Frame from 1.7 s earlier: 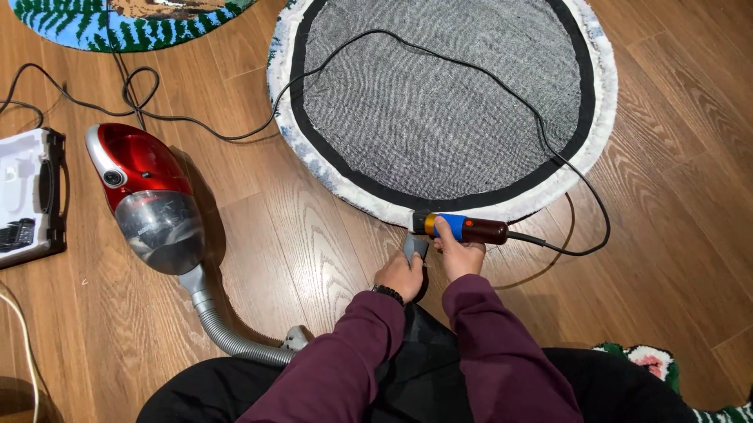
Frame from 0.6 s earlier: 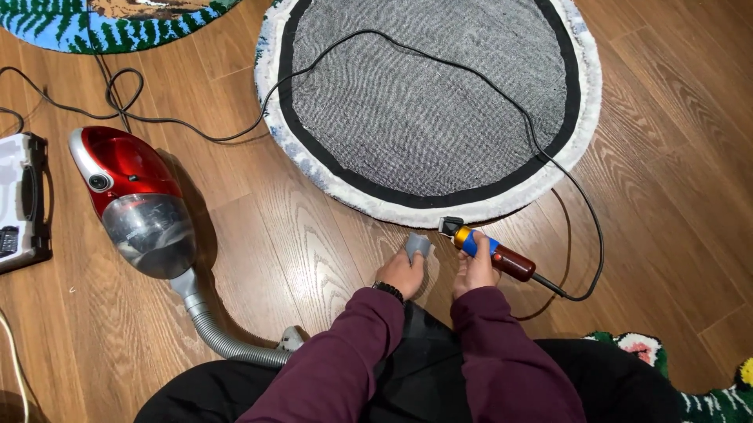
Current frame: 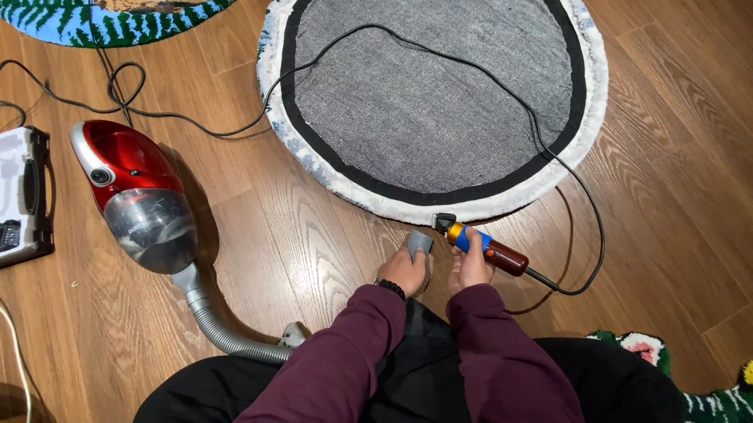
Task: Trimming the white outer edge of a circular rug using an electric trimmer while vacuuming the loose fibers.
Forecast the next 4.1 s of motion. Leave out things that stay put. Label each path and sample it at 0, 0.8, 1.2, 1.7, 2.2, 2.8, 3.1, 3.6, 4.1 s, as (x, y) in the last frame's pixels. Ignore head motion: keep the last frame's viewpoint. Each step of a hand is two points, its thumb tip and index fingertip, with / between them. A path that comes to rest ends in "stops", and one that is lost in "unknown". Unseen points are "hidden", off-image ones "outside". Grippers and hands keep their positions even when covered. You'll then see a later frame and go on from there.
right hand: (466, 228)/(474, 242) (482, 234)/(487, 252) (477, 239)/(482, 254) (477, 240)/(483, 253) (470, 241)/(477, 251) (466, 241)/(472, 252) (473, 241)/(477, 254) (463, 238)/(468, 250) (458, 237)/(463, 250)

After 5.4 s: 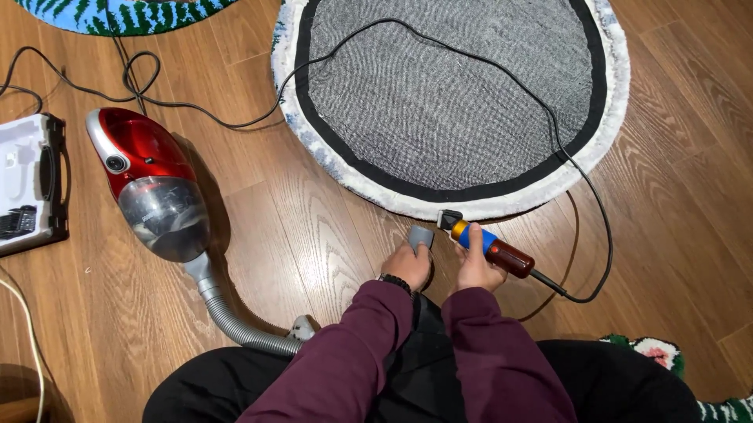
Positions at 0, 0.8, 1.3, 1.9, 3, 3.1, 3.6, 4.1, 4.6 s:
maroon and blue electric trimmer: (487, 243) (472, 240) (462, 234) (514, 227) (493, 213) (490, 213) (479, 211) (469, 208) (456, 202)
gray vacuum hose nozzle: (420, 239) (414, 236) (411, 235) (419, 235) (421, 236) (421, 235) (412, 234) (405, 231) (399, 228)
left hand: (421, 243)/(405, 245) (411, 237)/(404, 250) (409, 236)/(405, 252) (416, 240)/(414, 256) (417, 241)/(411, 251) (417, 242)/(408, 248) (409, 240)/(396, 243) (402, 237)/(392, 241) (397, 233)/(386, 237)
right hand: (475, 223)/(496, 245) (460, 223)/(476, 242) (452, 214)/(466, 236) (506, 208)/(526, 227) (479, 202)/(507, 207) (478, 200)/(504, 206) (464, 197)/(492, 205) (454, 194)/(481, 202) (440, 187)/(468, 196)

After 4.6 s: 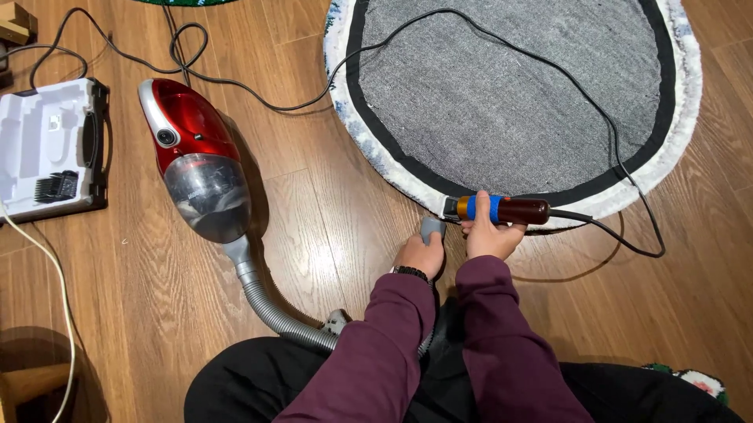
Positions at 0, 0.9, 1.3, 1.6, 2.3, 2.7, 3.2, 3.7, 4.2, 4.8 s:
maroon and blue electric trimmer: (495, 209) (518, 262) (512, 267) (509, 266) (497, 261) (501, 265) (494, 258) (512, 258) (504, 253) (491, 245)
gray vacuum hose nozzle: (432, 230) (443, 241) (442, 241) (442, 240) (441, 239) (441, 239) (439, 239) stops
left hand: (431, 235)/(416, 238) (442, 245)/(430, 251) (438, 244)/(435, 260) (438, 244)/(437, 261) (438, 244)/(436, 260) (438, 245)/(436, 261) (436, 244)/(437, 262) stops
right hand: (482, 193)/(508, 204) (517, 240)/(511, 254) (507, 252)/(504, 262) (505, 252)/(501, 261) (495, 247)/(489, 256) (500, 250)/(493, 260) (491, 244)/(484, 254) (513, 239)/(509, 260) (504, 233)/(499, 257) (490, 223)/(490, 251)

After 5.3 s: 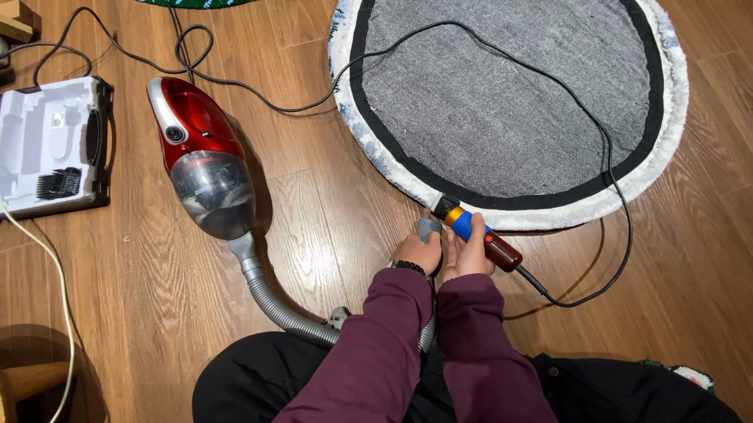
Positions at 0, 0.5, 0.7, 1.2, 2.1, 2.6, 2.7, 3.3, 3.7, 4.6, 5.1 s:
maroon and blue electric trimmer: (476, 233) (518, 240) (516, 236) (508, 228) (494, 216) (487, 211) (485, 210) (498, 230) (486, 252) (477, 253) (472, 246)
left hand: (426, 237)/(428, 253) (435, 240)/(424, 245) (436, 240)/(427, 246) (435, 236)/(422, 240) (425, 234)/(424, 247) (422, 232)/(419, 244) (422, 232)/(418, 244) (423, 233)/(414, 240) (424, 235)/(409, 237) (424, 231)/(407, 232) (421, 228)/(404, 230)
right hand: (477, 211)/(476, 239) (508, 224)/(520, 241) (505, 219)/(523, 232) (498, 211)/(516, 225) (482, 197)/(502, 213) (476, 194)/(496, 211) (475, 192)/(495, 209) (487, 216)/(500, 229) (481, 239)/(483, 253) (470, 241)/(471, 249) (464, 235)/(465, 244)

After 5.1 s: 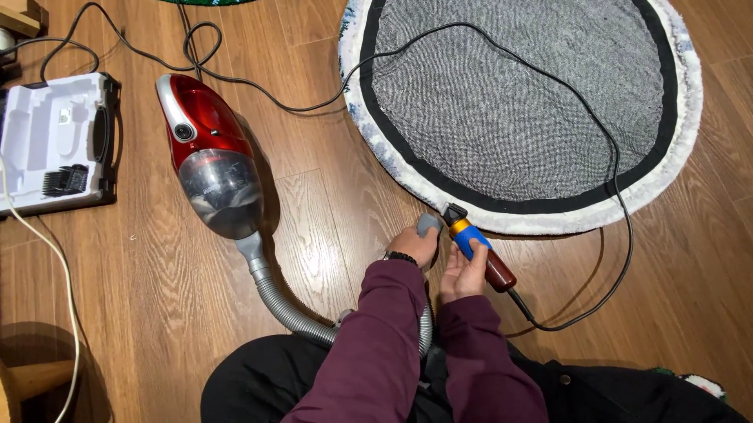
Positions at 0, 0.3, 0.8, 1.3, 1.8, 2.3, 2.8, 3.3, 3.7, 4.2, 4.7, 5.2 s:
maroon and blue electric trimmer: (479, 247) (474, 242) (504, 238) (492, 245) (489, 241) (482, 229) (497, 238) (486, 231) (479, 224) (473, 217) (499, 232) (488, 255)
right hand: (472, 235)/(472, 245) (465, 230)/(466, 240) (492, 223)/(507, 242) (479, 223)/(479, 238) (473, 219)/(488, 242) (469, 208)/(484, 231) (487, 217)/(493, 240) (475, 210)/(487, 234) (467, 201)/(481, 225) (461, 192)/(468, 213) (487, 211)/(496, 231) (471, 240)/(477, 251)

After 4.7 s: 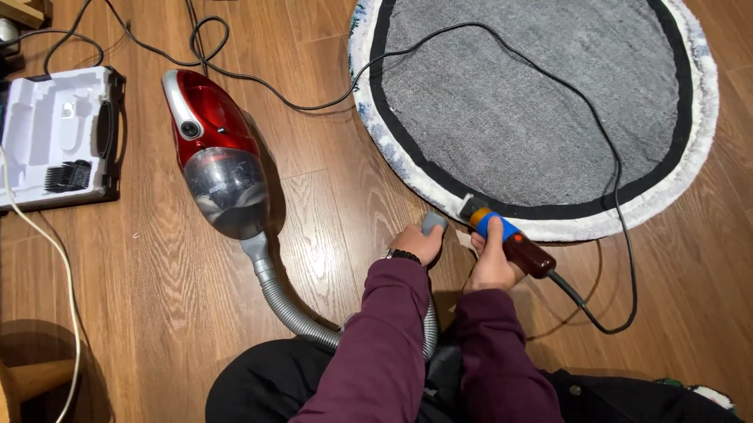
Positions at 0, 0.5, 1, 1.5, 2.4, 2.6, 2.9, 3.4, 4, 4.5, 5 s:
maroon and blue electric trimmer: (507, 236) (495, 258) (486, 255) (478, 244) (492, 231) (493, 234) (487, 232) (478, 223) (475, 220) (477, 234) (467, 238)
gray vacuum hose nozzle: (432, 222) (433, 226) (433, 227) (426, 223) (420, 219) (422, 221) (418, 218) (416, 216) (410, 214) stops
left hand: (432, 228)/(416, 229) (433, 233)/(415, 233) (433, 232)/(417, 233) (427, 225)/(409, 230) (419, 224)/(403, 225) (421, 226)/(405, 226) (419, 221)/(401, 220) (416, 216)/(398, 216) (413, 219)/(394, 213) stops
right hand: (496, 215)/(504, 235) (479, 243)/(484, 254) (469, 243)/(475, 248) (461, 237)/(471, 245) (478, 216)/(492, 230) (476, 221)/(496, 234) (470, 218)/(489, 234) (462, 211)/(483, 225) (458, 207)/(478, 217) (460, 223)/(482, 222) (450, 220)/(462, 223)

